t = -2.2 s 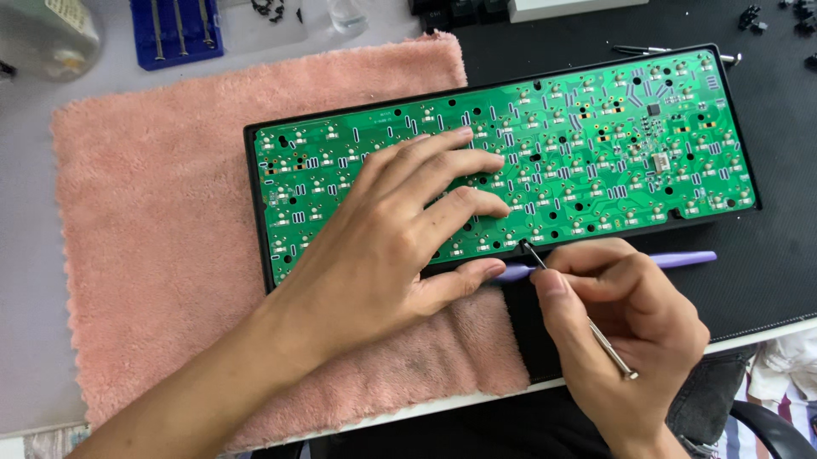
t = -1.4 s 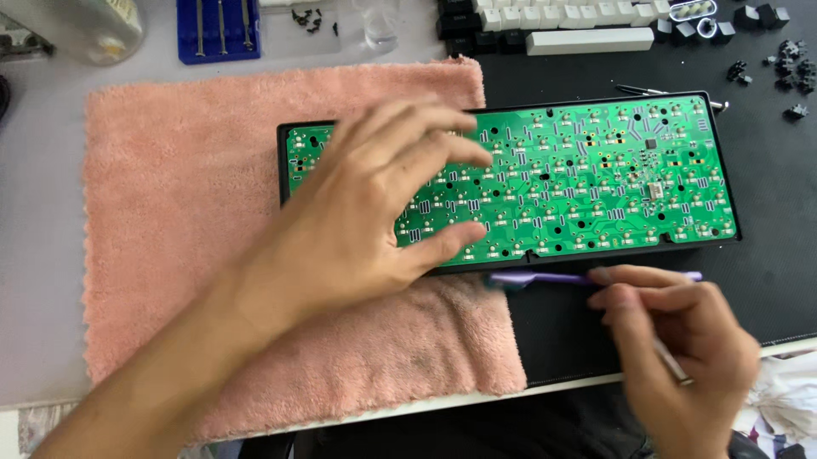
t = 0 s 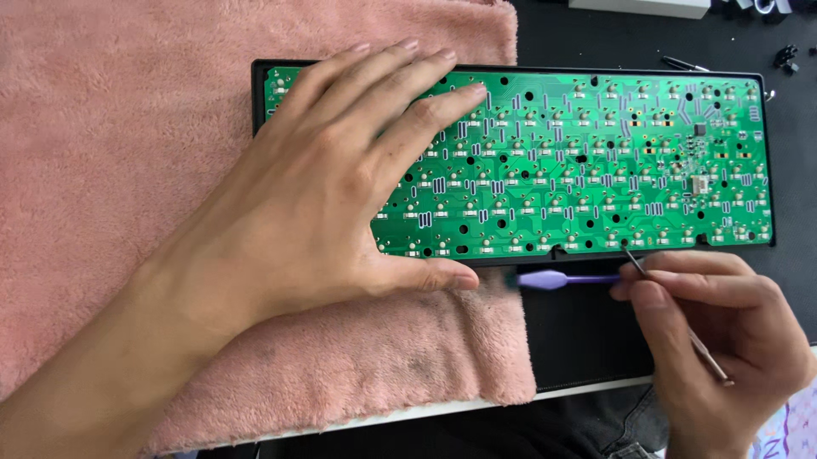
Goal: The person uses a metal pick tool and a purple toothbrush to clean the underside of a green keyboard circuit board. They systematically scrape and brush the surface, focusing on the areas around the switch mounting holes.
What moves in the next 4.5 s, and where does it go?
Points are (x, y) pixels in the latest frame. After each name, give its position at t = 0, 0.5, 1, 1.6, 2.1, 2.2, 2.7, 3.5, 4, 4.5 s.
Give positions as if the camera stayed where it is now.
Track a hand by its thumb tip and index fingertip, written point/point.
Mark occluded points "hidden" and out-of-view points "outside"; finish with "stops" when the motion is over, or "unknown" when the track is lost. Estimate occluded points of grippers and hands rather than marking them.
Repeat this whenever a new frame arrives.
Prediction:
small metal precision screwdriver (pick tool): (679, 319) (735, 322) (665, 342) (743, 324) (695, 329) (689, 326) (594, 324) (575, 316) (562, 319) (559, 318)
purple toothbrush: (618, 278) (618, 278) (630, 284) (646, 290) (677, 288) (680, 289) (690, 287) stops
left hand: (475, 297)/(479, 90) (477, 299)/(484, 84) (474, 296)/(481, 83) (476, 299)/(477, 84) (478, 296)/(484, 80) (477, 293)/(483, 83) (476, 296)/(486, 89) (476, 291)/(485, 96) (478, 291)/(483, 106) (479, 289)/(486, 106)
right hand: (645, 284)/(667, 291) (700, 290)/(708, 288) (635, 338)/(611, 314) (739, 301)/(692, 306) (645, 307)/(655, 310) (639, 307)/(651, 310) (576, 289)/(565, 324) (543, 281)/(561, 304) (535, 279)/(541, 316) (538, 279)/(561, 340)

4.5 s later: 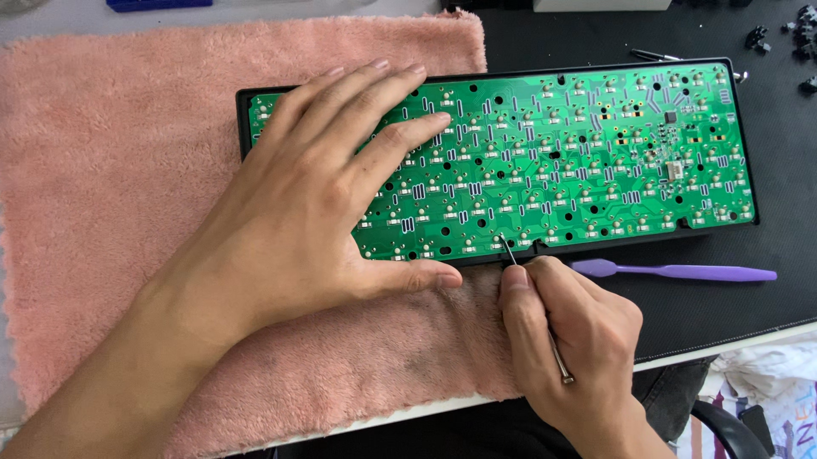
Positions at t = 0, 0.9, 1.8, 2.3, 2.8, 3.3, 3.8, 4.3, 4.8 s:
small metal precision screwdriver (pick tool): (539, 311) (528, 311) (529, 310) (531, 309) (525, 309) (526, 312) (521, 309) (511, 307) (512, 310)
left hand: (458, 289)/(447, 115) (456, 294)/(447, 99) (451, 284)/(438, 95) stops
right hand: (515, 275)/(542, 332) (511, 285)/(523, 325) (513, 281)/(528, 329) (514, 280)/(535, 332) (510, 279)/(529, 326) (511, 283)/(527, 328) (506, 278)/(529, 326) (500, 274)/(517, 320) (499, 275)/(518, 322)

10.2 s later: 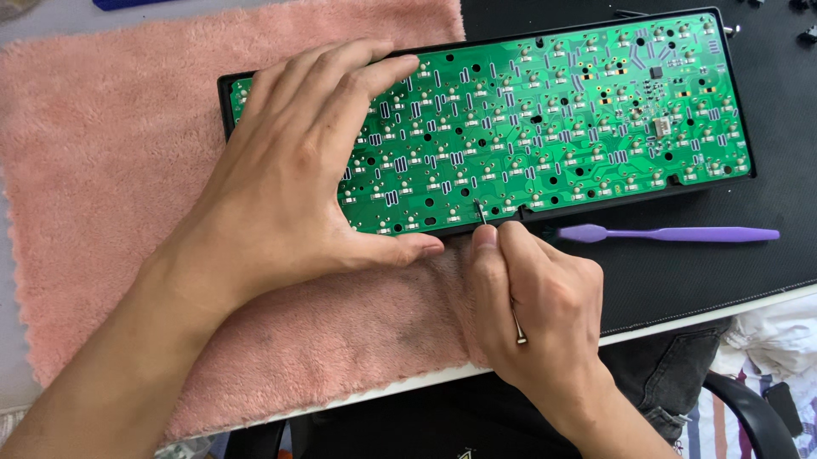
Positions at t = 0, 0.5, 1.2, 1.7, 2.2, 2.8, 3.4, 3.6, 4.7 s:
small metal precision screwdriver (pick tool): (504, 274) (502, 274) (495, 275) (511, 281) (596, 276) (544, 278) (535, 278) (538, 277) (523, 280)
left hand: (436, 256)/(413, 62) (435, 256)/(413, 63) (436, 253)/(413, 63) (437, 250)/(417, 60) (467, 235)/(496, 206) (468, 241)/(461, 207) (466, 242)/(460, 196) (465, 245)/(456, 193) (459, 248)/(450, 197)
right hand: (486, 241)/(508, 291) (485, 241)/(510, 291) (477, 241)/(504, 287) (488, 246)/(508, 295) (560, 236)/(577, 314) (515, 241)/(560, 302) (505, 240)/(553, 301) (507, 235)/(555, 301) (495, 238)/(545, 306)

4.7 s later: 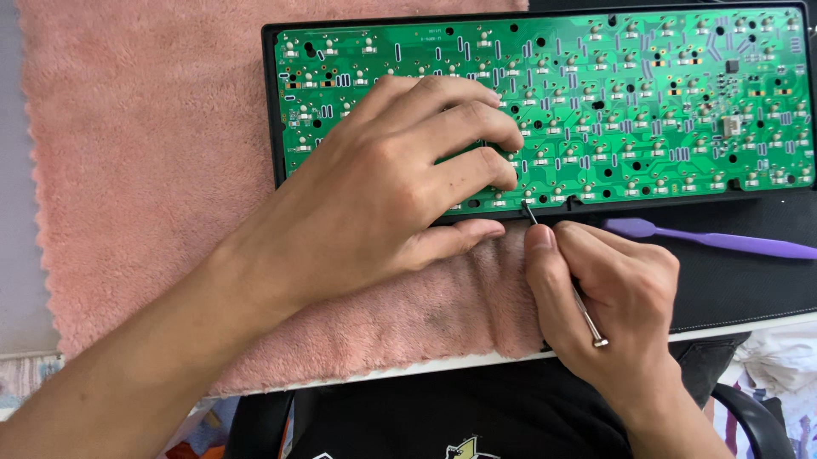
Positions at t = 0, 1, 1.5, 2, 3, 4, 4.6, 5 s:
small metal precision screwdriver (pick tool): (564, 275) (591, 260) (614, 180) (599, 186) (633, 183) (632, 193) (662, 185) (661, 186)
left hand: (497, 236)/(498, 181) (527, 242)/(512, 218) (484, 242)/(596, 120) (468, 211)/(625, 171) (495, 214)/(670, 177) (527, 178)/(671, 183) (570, 182)/(708, 184) (566, 180)/(714, 182)
right hand: (538, 229)/(584, 304) (575, 256)/(568, 247) (594, 169)/(607, 159) (601, 154)/(589, 169) (642, 151)/(634, 167) (638, 161)/(617, 177) (689, 150)/(660, 177) (685, 150)/(657, 178)

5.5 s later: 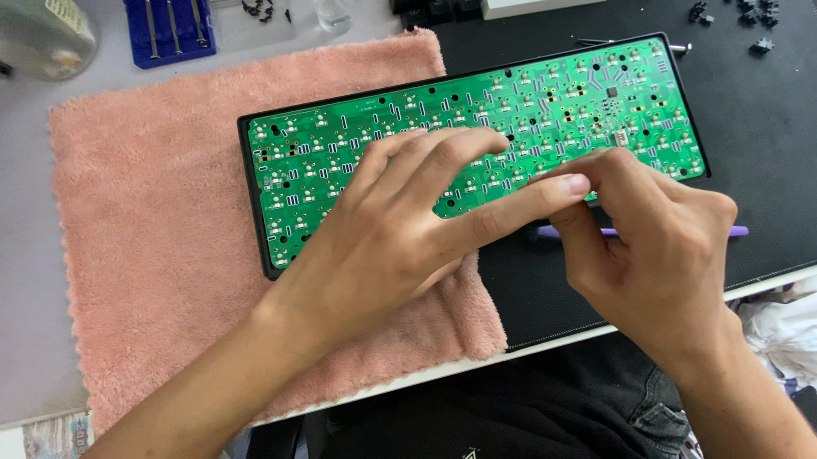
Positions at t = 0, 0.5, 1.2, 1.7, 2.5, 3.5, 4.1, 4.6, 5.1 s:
small metal precision screwdriver (pick tool): (559, 196) (665, 159) (625, 170) (625, 167) (660, 158) (654, 158) (574, 167) (565, 161) (556, 166)
left hand: (476, 195)/(566, 189) (449, 269)/(495, 126) (416, 268)/(400, 79) (410, 265)/(387, 71) (398, 266)/(381, 62) (394, 262)/(376, 77) (394, 258)/(384, 122) stops
right hand: (572, 176)/(564, 192) (657, 144)/(667, 149) (616, 152)/(622, 160) (623, 153)/(621, 165) (654, 142)/(658, 150) (640, 150)/(656, 161) (558, 155)/(579, 163) (546, 151)/(566, 160) (542, 154)/(557, 172)

